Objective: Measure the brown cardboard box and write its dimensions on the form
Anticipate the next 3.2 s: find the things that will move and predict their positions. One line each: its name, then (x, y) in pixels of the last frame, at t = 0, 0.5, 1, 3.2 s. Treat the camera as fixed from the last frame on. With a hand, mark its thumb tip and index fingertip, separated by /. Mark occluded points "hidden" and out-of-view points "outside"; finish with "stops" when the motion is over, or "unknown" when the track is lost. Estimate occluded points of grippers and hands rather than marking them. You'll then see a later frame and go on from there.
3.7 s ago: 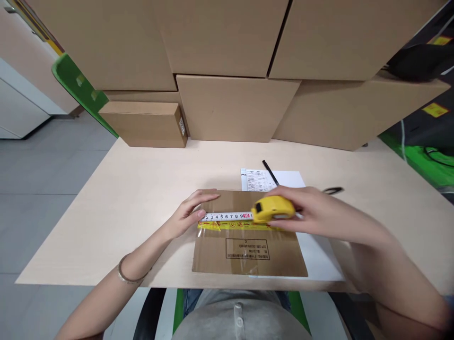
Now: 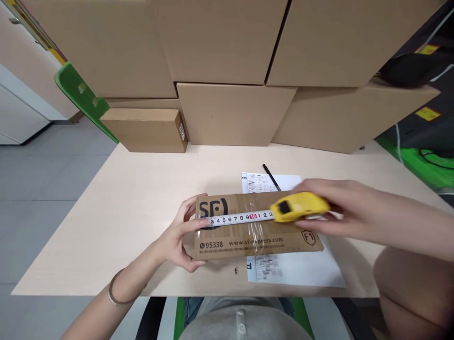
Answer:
brown cardboard box with yellow tape: (255, 227) (254, 226) hidden (244, 234)
yellow tape measure: (299, 207) (267, 209) (229, 211) (253, 238)
black pen: (272, 178) (272, 178) hidden (297, 170)
left hand: (205, 262)/(209, 223) (205, 264)/(200, 216) unknown

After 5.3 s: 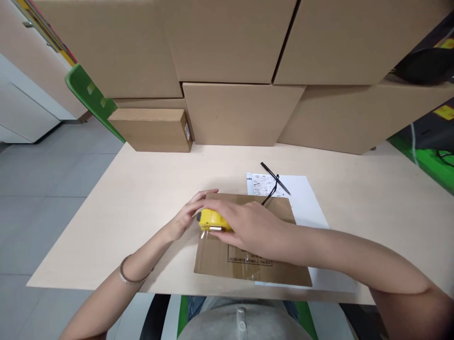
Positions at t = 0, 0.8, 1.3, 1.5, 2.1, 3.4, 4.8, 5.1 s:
brown cardboard box with yellow tape: (250, 240) (252, 237) (254, 246) (254, 246) (253, 238) (249, 237) (264, 221) (265, 222)
yellow tape measure: (214, 220) (304, 221) (257, 231) (287, 291) (261, 179) (339, 232) (357, 208) (302, 201)
left hand: (191, 217)/(218, 202) (208, 218)/(220, 205) (208, 218)/(224, 205) (243, 281)/(256, 243) (259, 319)/(283, 285) (203, 206)/(209, 181) (213, 250)/(213, 210) (214, 252)/(204, 203)
right hand: (212, 234)/(200, 209) (290, 233)/(286, 217) (264, 247)/(247, 230) (303, 294)/(274, 280) (268, 184)/(248, 178) (335, 240)/(325, 232) (355, 224)/(345, 205) (300, 217)/(306, 205)

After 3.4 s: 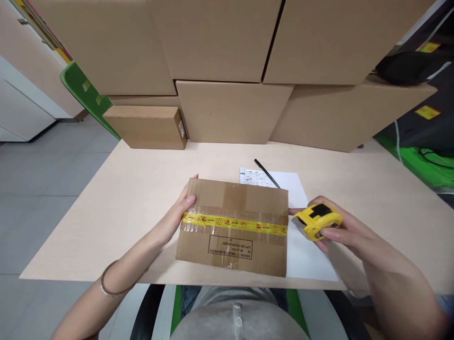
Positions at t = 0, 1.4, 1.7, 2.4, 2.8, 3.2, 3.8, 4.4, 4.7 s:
brown cardboard box with yellow tape: (235, 226) (249, 211) (249, 212) (235, 228) (239, 225) stops
yellow tape measure: (318, 221) (334, 198) (283, 191) (250, 231) (247, 224) stops
black pen: (267, 174) (267, 174) (267, 174) (267, 174) (267, 174) (283, 157) (299, 171) (299, 173) (298, 175)
left hand: (192, 197)/(200, 175) (202, 241)/(202, 202) (204, 242)/(193, 194) (197, 197)/(205, 192) (202, 196)/(206, 196) (201, 196)/(207, 195) (200, 197)/(207, 195) stops
right hand: (313, 227)/(306, 221) (331, 212)/(324, 196) (279, 205)/(286, 195) (242, 237)/(240, 219) (272, 168)/(276, 179) (273, 171)/(273, 167) (270, 173)/(270, 174) (269, 175)/(271, 177) (269, 176)/(271, 177)

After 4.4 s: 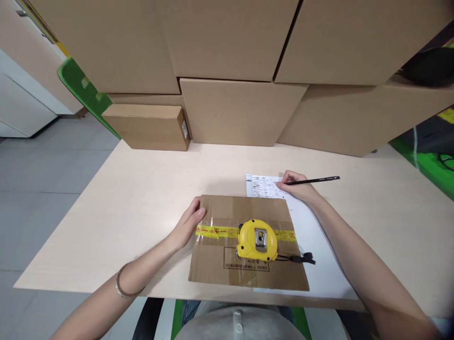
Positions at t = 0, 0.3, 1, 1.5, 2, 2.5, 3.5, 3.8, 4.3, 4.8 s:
yellow tape measure: (258, 241) (258, 241) (258, 241) (258, 241) (259, 254) (213, 224) (214, 222) (255, 258) (269, 246) (255, 180)
black pen: (311, 180) (309, 183) (311, 184) (280, 183) (285, 190) stops
left hand: (203, 206)/(212, 202) (203, 207)/(211, 203) (203, 206)/(212, 200) (202, 210)/(211, 196) (184, 200)/(213, 207) (200, 215)/(212, 206) (190, 203)/(210, 202) (201, 216)/(216, 206) (241, 311)/(255, 272) (246, 317)/(267, 282)
right hand: (276, 180)/(278, 182) (276, 181)/(278, 182) (275, 184)/(284, 185) (282, 182)/(290, 194) (249, 275)/(249, 237) (206, 240)/(201, 211) (216, 232)/(209, 217) (260, 261)/(241, 250) (278, 246)/(256, 245) (264, 182)/(246, 179)

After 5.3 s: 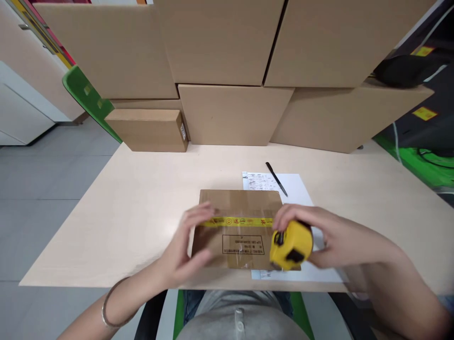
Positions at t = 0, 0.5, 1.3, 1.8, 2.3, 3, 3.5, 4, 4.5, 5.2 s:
brown cardboard box with yellow tape: (243, 227) (246, 228) (253, 220) (255, 214) (255, 213) (244, 225) stops
yellow tape measure: (291, 246) (306, 206) (220, 200) (249, 199) (273, 198) (249, 220) (242, 209) stops
black pen: (277, 178) (277, 178) (277, 178) (277, 178) (277, 178) (277, 178) (278, 178) (276, 171) (302, 164) (301, 180)
left hand: (209, 248)/(214, 213) (202, 210)/(210, 194) (207, 248)/(185, 192) (208, 245)/(206, 205) (208, 244)/(203, 202) (200, 205)/(203, 190) (202, 202)/(209, 190) stops
right hand: (300, 256)/(278, 236) (300, 204)/(303, 208) (216, 213)/(204, 194) unknown

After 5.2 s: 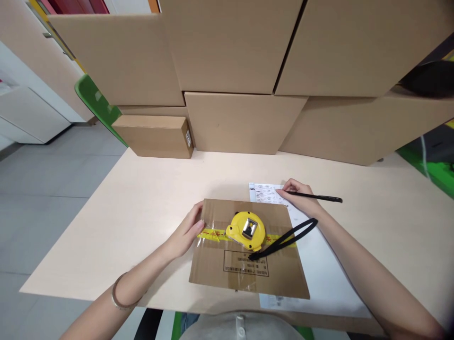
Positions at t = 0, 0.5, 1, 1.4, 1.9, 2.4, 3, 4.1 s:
black pen: (313, 196) (319, 188) (316, 184) (313, 183) (313, 191) (313, 188) (288, 176) (311, 189)
right hand: (276, 190)/(285, 192) (279, 184)/(288, 190) (282, 181)/(285, 190) (281, 182)/(282, 191) (280, 183)/(280, 190) (278, 185)/(278, 190) (276, 187)/(279, 194) (283, 179)/(280, 193)

